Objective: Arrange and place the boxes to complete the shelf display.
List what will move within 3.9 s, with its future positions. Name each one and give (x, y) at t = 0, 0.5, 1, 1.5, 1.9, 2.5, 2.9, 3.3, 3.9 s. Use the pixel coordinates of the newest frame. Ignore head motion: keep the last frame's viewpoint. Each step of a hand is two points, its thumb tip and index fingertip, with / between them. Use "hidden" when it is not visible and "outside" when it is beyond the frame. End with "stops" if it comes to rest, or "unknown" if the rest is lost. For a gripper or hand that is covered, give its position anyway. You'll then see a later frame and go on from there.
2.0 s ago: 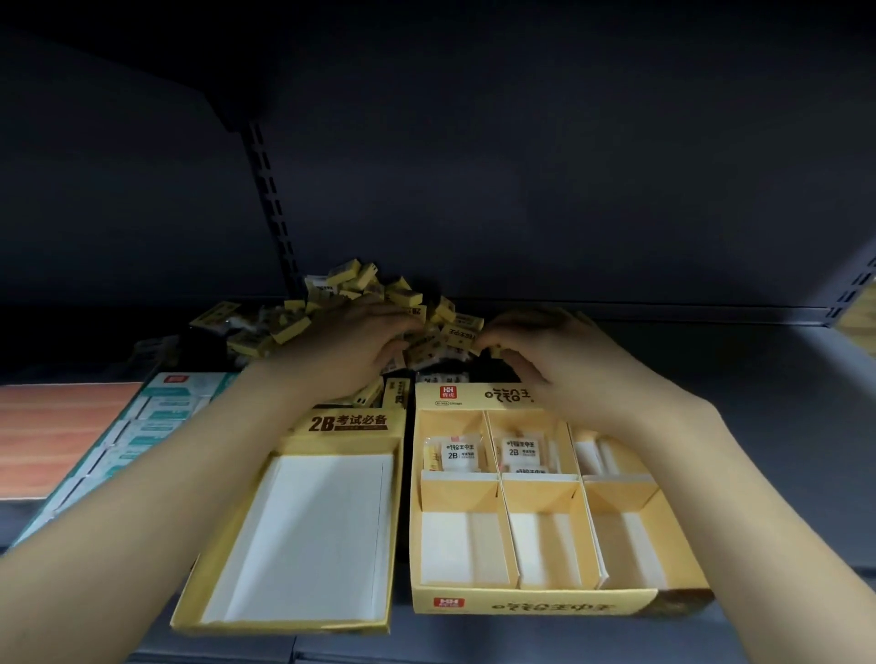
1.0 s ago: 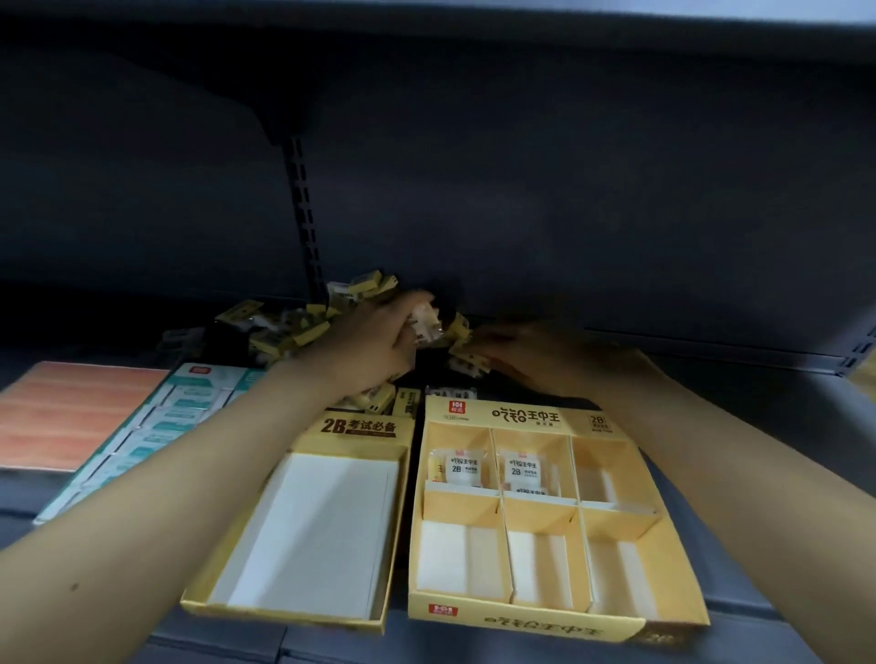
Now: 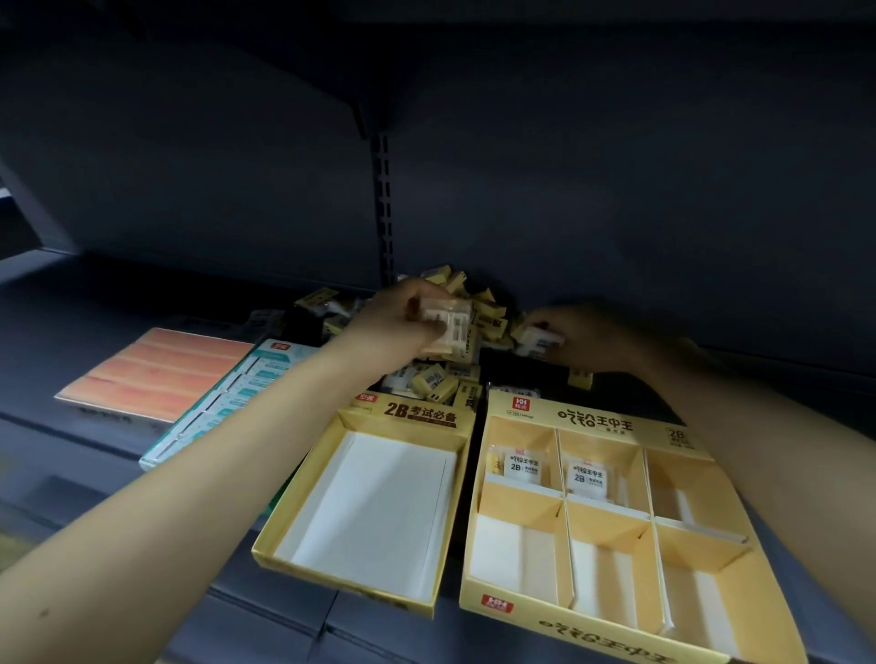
wrapped white 2B eraser pack: (446, 329) (533, 325) (543, 351) (522, 363) (524, 365) (509, 433) (524, 470) (522, 547) (514, 559)
wrapped white 2B eraser pack: (539, 341) (600, 318) (621, 372) (615, 371) (610, 371) (610, 457) (632, 498) (615, 572) (606, 577)
left hand: (442, 324)/(456, 299) (522, 323)/(521, 304) (540, 359)/(549, 319) (517, 366)/(518, 326) (517, 374)/(530, 336) (514, 422)/(527, 397) (510, 474)/(507, 439) (531, 537)/(546, 516) (524, 483)/(509, 474)
right hand: (541, 354)/(523, 328) (601, 333)/(582, 309) (643, 368)/(623, 346) (626, 399)/(602, 321) (620, 381)/(614, 357) (599, 436)/(591, 424) (629, 479)/(621, 467) (601, 545)/(604, 528) (605, 525)/(606, 481)

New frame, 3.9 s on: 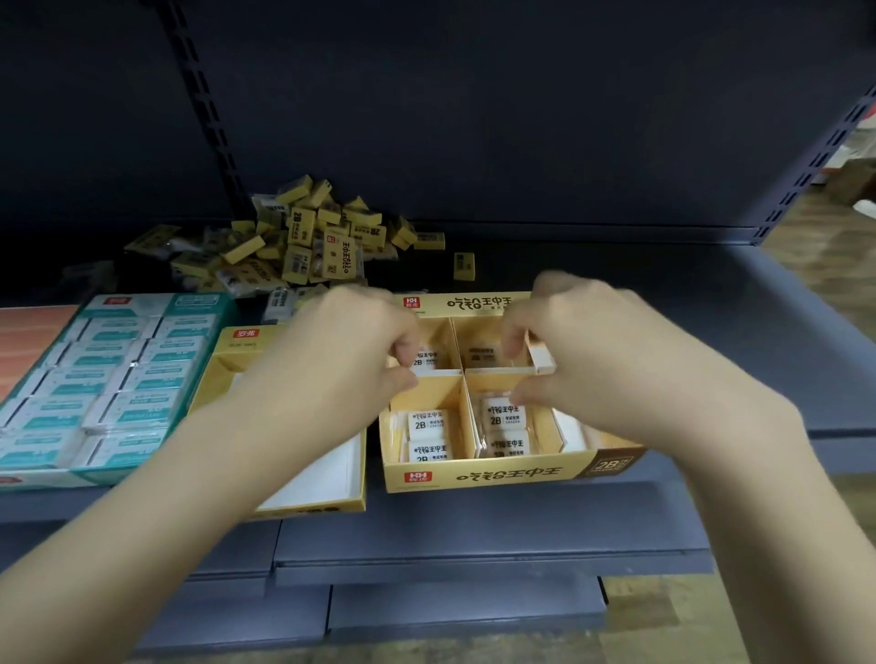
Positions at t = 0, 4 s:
left hand: (424, 371)/(409, 365) (333, 239)/(328, 229)
right hand: (499, 385)/(494, 349) (529, 232)/(480, 213)

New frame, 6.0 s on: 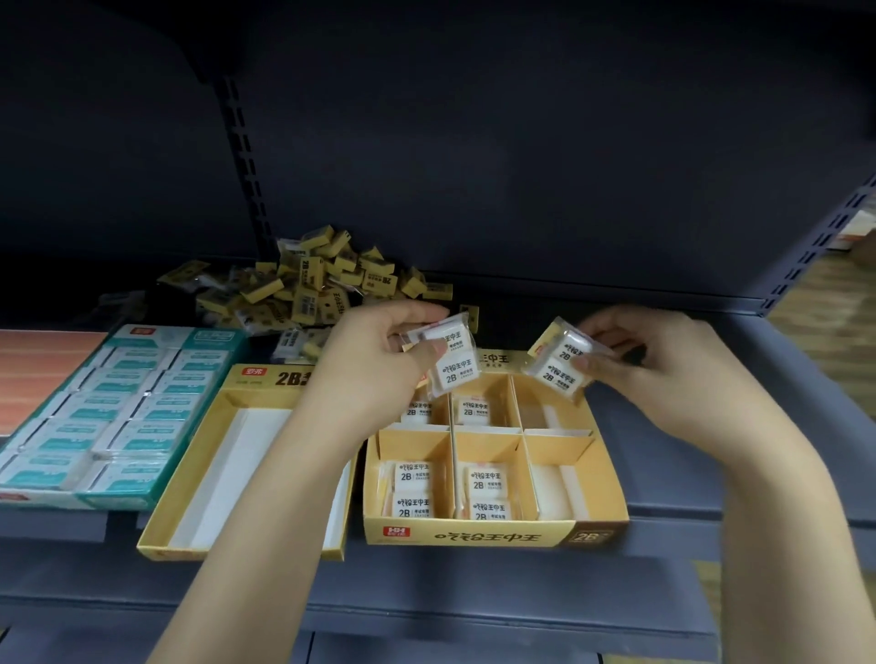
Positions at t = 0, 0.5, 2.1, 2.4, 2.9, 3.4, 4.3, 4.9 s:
wrapped white 2B eraser pack: (564, 360) (545, 409) hidden hidden (535, 417) stops
wrapped white 2B eraser pack: (446, 355) (496, 376) (561, 491) stops
left hand: (447, 340)/(458, 305) (492, 362)/(514, 321) (556, 435)/(569, 420) (555, 461)/(569, 362) (428, 341)/(419, 327) (196, 309)/(200, 298) (282, 300)/(237, 286) (238, 282)/(231, 270)
right hand: (574, 355)/(566, 342) (543, 394)/(531, 373) (579, 368)/(568, 347) (584, 366)/(563, 343) (460, 310)/(449, 289) (355, 305)/(324, 297) (368, 276)/(337, 255) (361, 299)/(374, 249)

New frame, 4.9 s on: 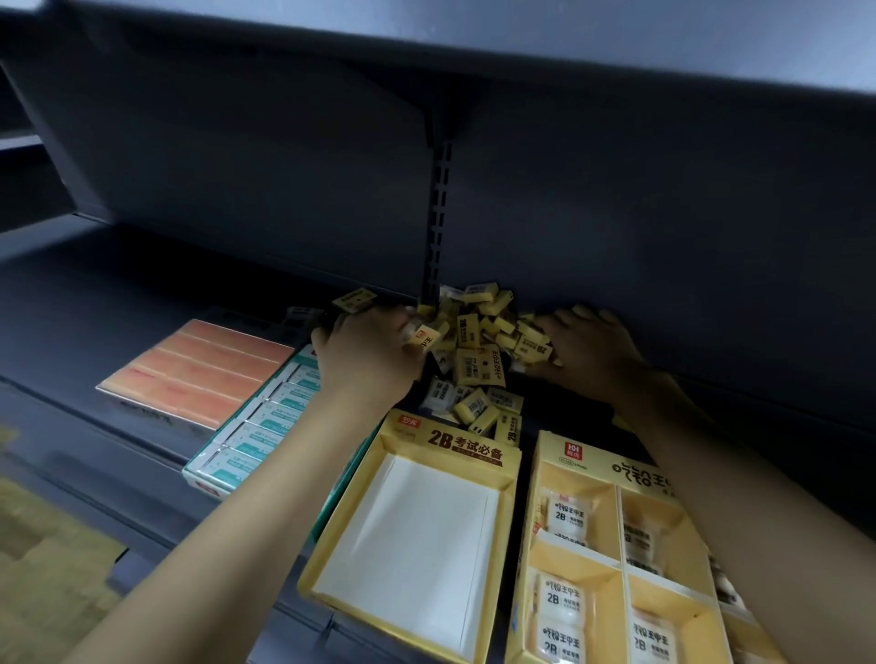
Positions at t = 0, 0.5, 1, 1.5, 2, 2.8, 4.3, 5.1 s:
wrapped white 2B eraser pack: (422, 334) (419, 349) (433, 361) (489, 369) (562, 426) (571, 420) (572, 440) (585, 486)
wrapped white 2B eraser pack: hidden hidden (556, 358) (615, 379) (724, 457) (710, 504) (682, 547) (647, 542)
left hand: (416, 331)/(408, 316) (412, 344)/(406, 321) (426, 358)/(421, 348) (484, 369)/(478, 368) (564, 417)/(563, 374) (596, 438)/(602, 437) (564, 437)/(586, 398) (602, 477)/(608, 458)
right hand: (514, 364)/(534, 313) (516, 366)/(526, 314) (546, 358)/(551, 308) (602, 384)/(593, 376) (692, 450)/(669, 425) (715, 499)/(701, 467) (676, 524)/(668, 502) (671, 522)/(666, 480)

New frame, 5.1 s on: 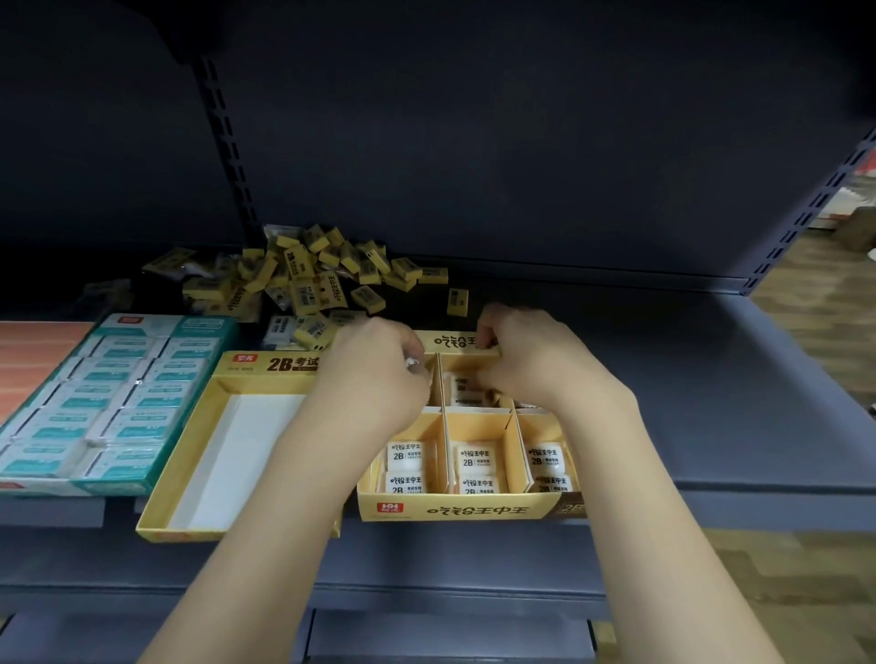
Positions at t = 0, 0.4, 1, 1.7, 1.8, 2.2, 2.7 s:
wrapped white 2B eraser pack: (412, 363) (418, 380) (405, 396) (394, 387) stops
left hand: (418, 348)/(425, 333) (419, 340)/(407, 348) (415, 387)/(407, 375) (406, 386)/(394, 358) (404, 358)/(386, 340) (281, 270)/(276, 247) (146, 290)/(141, 260)
right hand: (485, 370)/(478, 340) (474, 378)/(476, 345) (470, 380)/(476, 350) (451, 358)/(464, 343) (445, 330)/(456, 327) (373, 265)/(348, 250) (312, 286)/(283, 277)

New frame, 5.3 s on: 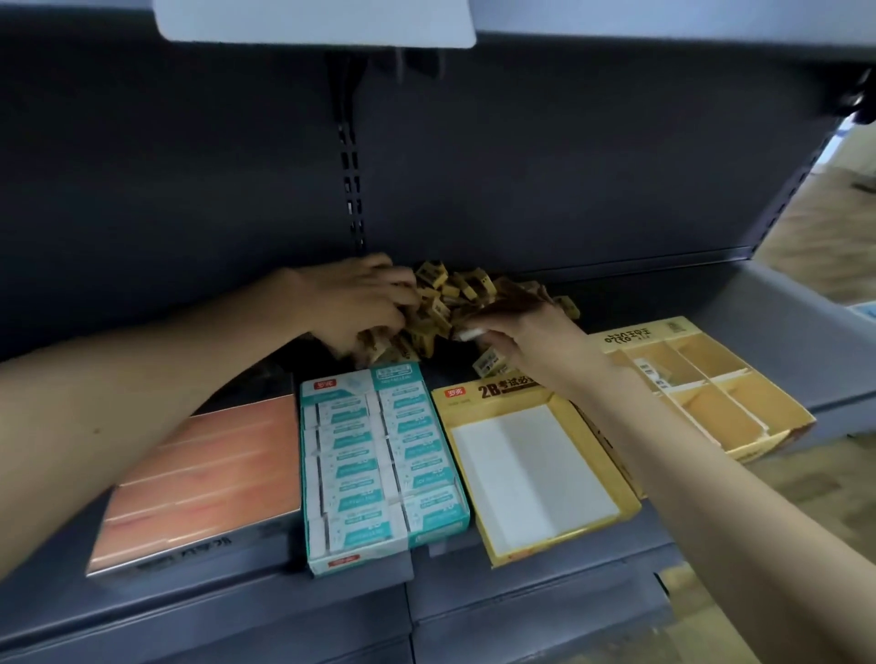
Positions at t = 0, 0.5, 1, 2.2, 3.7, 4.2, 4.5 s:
wrapped white 2B eraser pack: hidden (390, 304) (513, 278) (645, 319) (702, 427) (675, 439) (684, 440)
wrapped white 2B eraser pack: (469, 333) (469, 324) (579, 281) (706, 307) (737, 419) (732, 423) (735, 425)
right hand: (481, 332)/(462, 328) (491, 326)/(448, 297) (584, 289)/(558, 273) (683, 312)/(664, 283) (700, 415)/(698, 397) (694, 417)/(701, 371) (687, 391)/(678, 360)

